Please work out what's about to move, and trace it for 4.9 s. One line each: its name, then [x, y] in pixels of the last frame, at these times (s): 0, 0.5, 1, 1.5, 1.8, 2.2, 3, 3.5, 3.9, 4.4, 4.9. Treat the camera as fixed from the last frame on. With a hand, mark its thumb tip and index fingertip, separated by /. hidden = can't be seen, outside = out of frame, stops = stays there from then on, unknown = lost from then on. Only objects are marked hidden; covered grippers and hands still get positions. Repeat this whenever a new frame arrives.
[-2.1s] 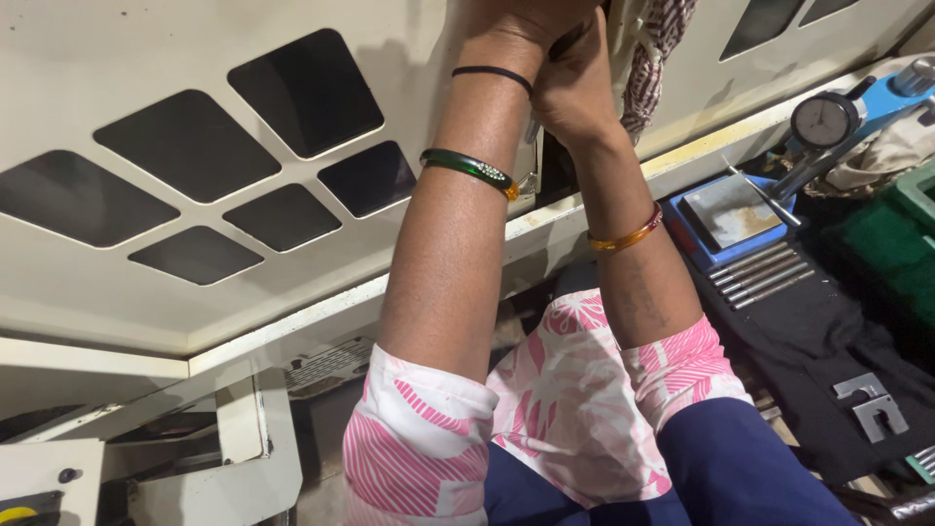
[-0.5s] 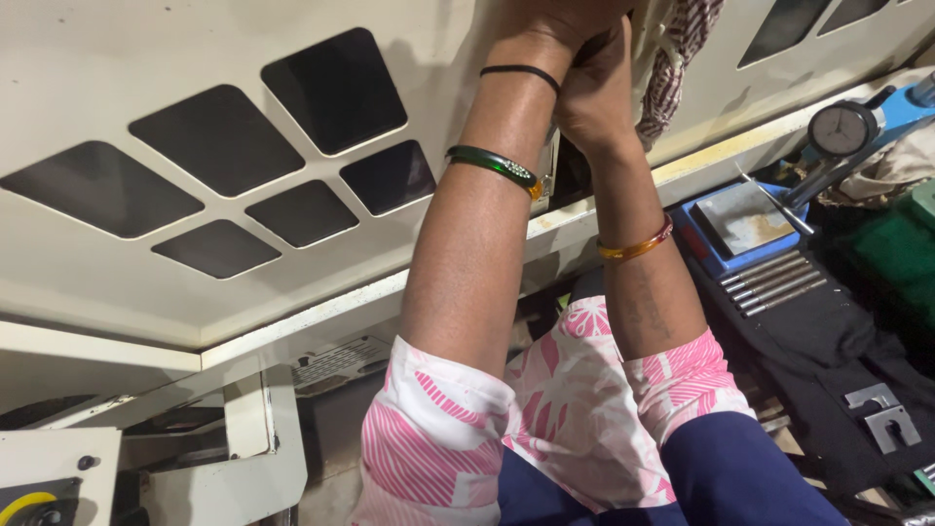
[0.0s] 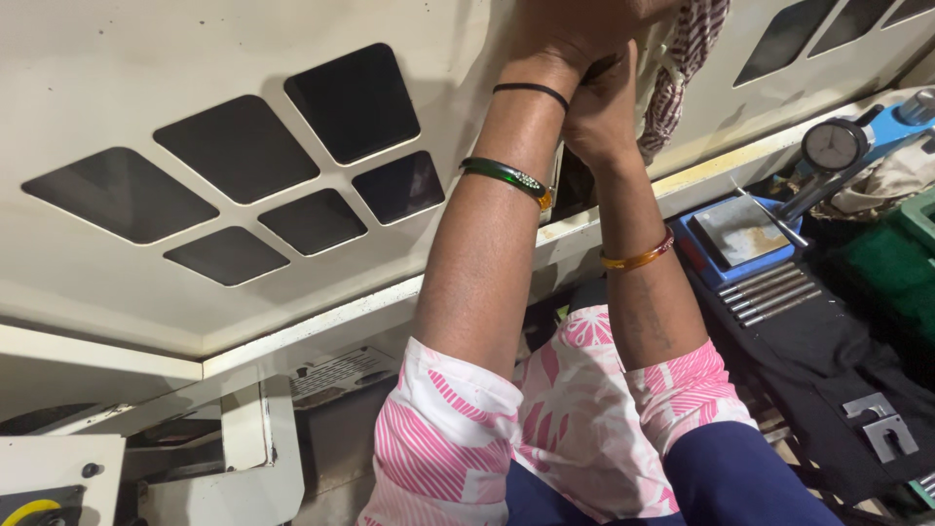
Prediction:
cream sliding machine door with windows and handle: [348, 146] [348, 146] [357, 153] [251, 178] [121, 228] outside outside outside outside outside outside
steel rod: hidden [624, 47] [617, 106] [523, 217] [466, 193] [385, 168] [278, 71] [311, 73] [276, 76] [259, 68] [248, 63]
steel rod: hidden hidden hidden hidden hidden hidden hidden [326, 120] [296, 129] [289, 160] [289, 168]
right hand: [520, 73]/[545, 60] [535, 92]/[567, 64] [549, 107]/[571, 80] [542, 166]/[533, 171] [476, 184]/[496, 166] [398, 149]/[390, 147] [265, 48]/[258, 64] [338, 65]/[365, 44] [294, 69]/[331, 53] [275, 98]/[295, 64] [266, 114]/[286, 62]

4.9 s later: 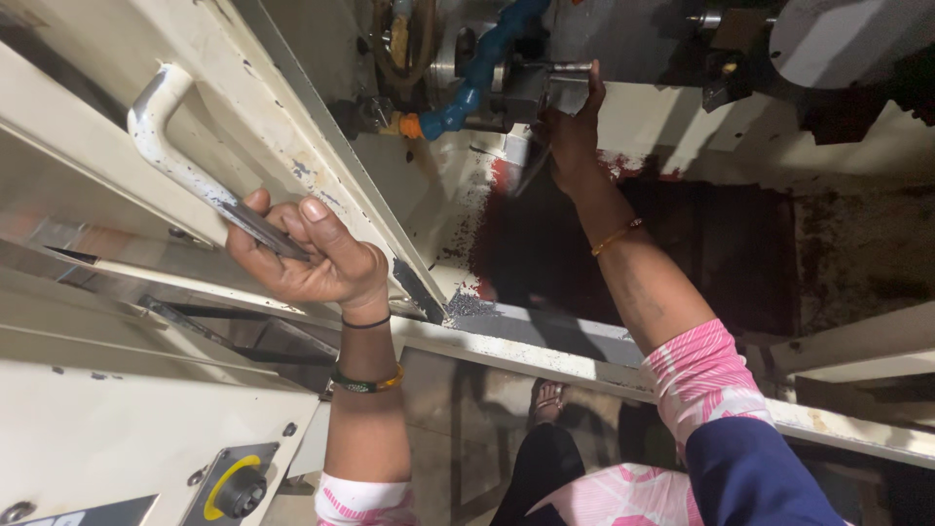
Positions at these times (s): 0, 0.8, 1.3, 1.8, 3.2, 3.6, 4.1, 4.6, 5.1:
cream sliding machine door with windows and handle: [197, 161] [230, 194] [318, 245] [387, 287] [579, 396] [598, 386] [609, 390] stops
steel rod: [564, 66] [551, 91] hidden hidden hidden hidden hidden hidden hidden
steel rod: [533, 171] hidden hidden hidden outside outside outside outside outside
left hand: [302, 201]/[253, 191] [314, 200]/[282, 192] unknown
right hand: [545, 114]/[592, 67] [489, 231]/[482, 206] [371, 453]/[349, 428] outside outside outside outside outside outside

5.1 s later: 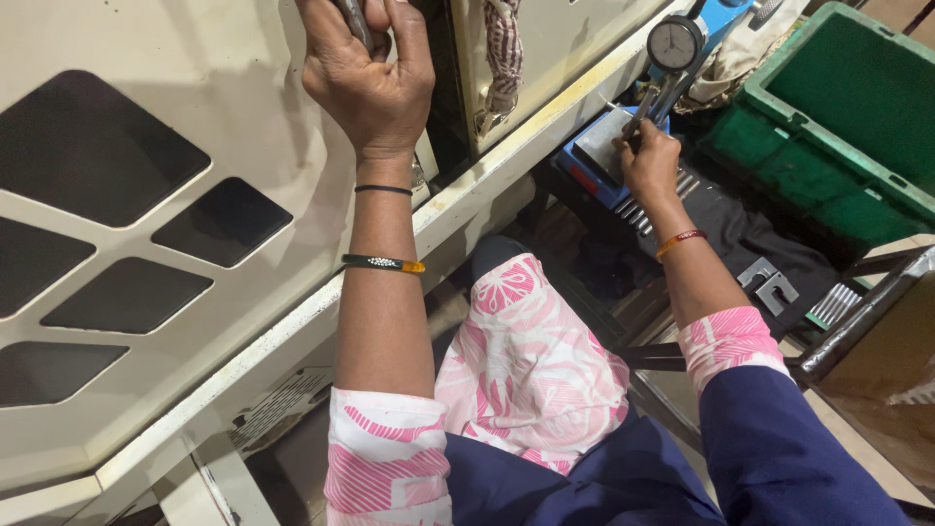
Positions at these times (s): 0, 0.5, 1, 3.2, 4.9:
cream sliding machine door with windows and handle: [158, 212] [162, 210] [160, 211] [352, 164] [350, 161]
left hand: outside/[364, 2] outside outside [298, 106]/[313, 121] [358, 21]/[370, 67]
right hand: [619, 141]/[630, 133] [622, 136]/[632, 129] [621, 132]/[633, 125] [850, 199]/[853, 204] outside

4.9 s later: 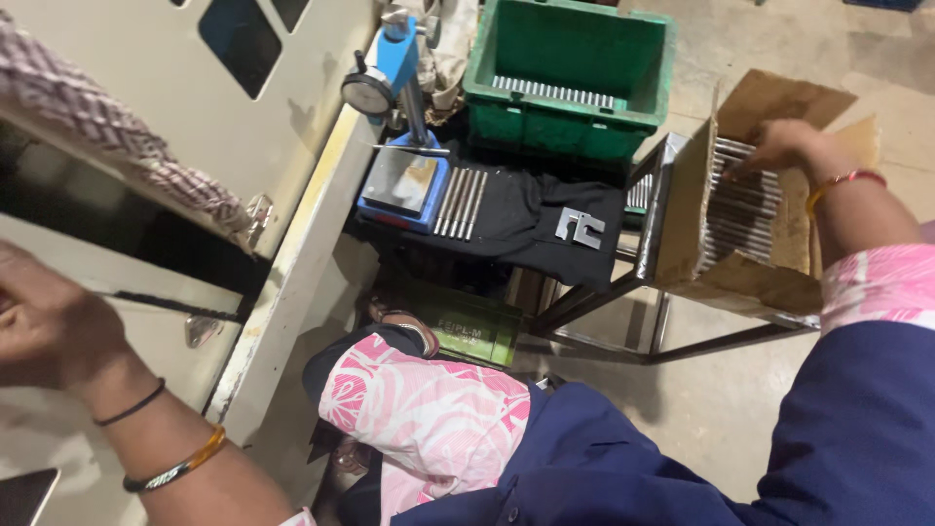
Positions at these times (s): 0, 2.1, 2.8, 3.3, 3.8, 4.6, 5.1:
cream sliding machine door with windows and handle: [73, 394] outside outside outside outside outside outside
bunch of steel rods: hidden hidden hidden hidden hidden [724, 165] [766, 178]
left hand: outside/[29, 290] outside outside outside outside outside outside

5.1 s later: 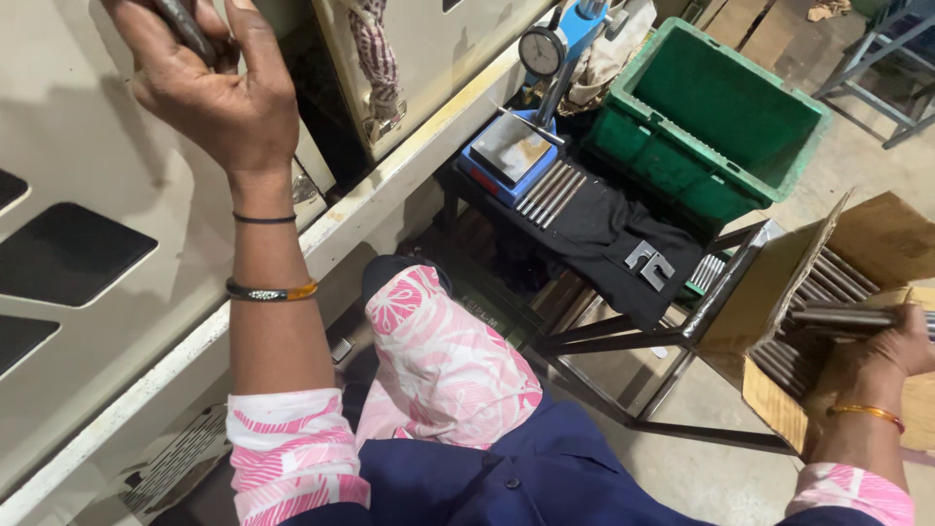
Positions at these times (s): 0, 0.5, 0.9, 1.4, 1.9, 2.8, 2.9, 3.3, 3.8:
cream sliding machine door with windows and handle: [95, 212] [126, 207] [122, 208] [129, 195] [136, 192] [123, 204] [125, 207] [109, 204] [101, 205]
bunch of steel rods: [847, 317] [879, 231] [670, 186] [637, 169] [613, 174] [575, 216] [575, 217] [583, 210] [583, 210]
left hand: outside outside [212, 9]/outside [216, 4]/outside [217, 12]/outside [211, 3]/outside [206, 0]/outside outside outside
right hand: [915, 282]/[909, 278] [912, 214]/[929, 210] [686, 160]/[710, 150] [621, 159]/[641, 152] [595, 169]/[610, 160] [559, 243]/[576, 198] [560, 259]/[572, 197] [638, 185]/[638, 193] [605, 199]/[623, 218]

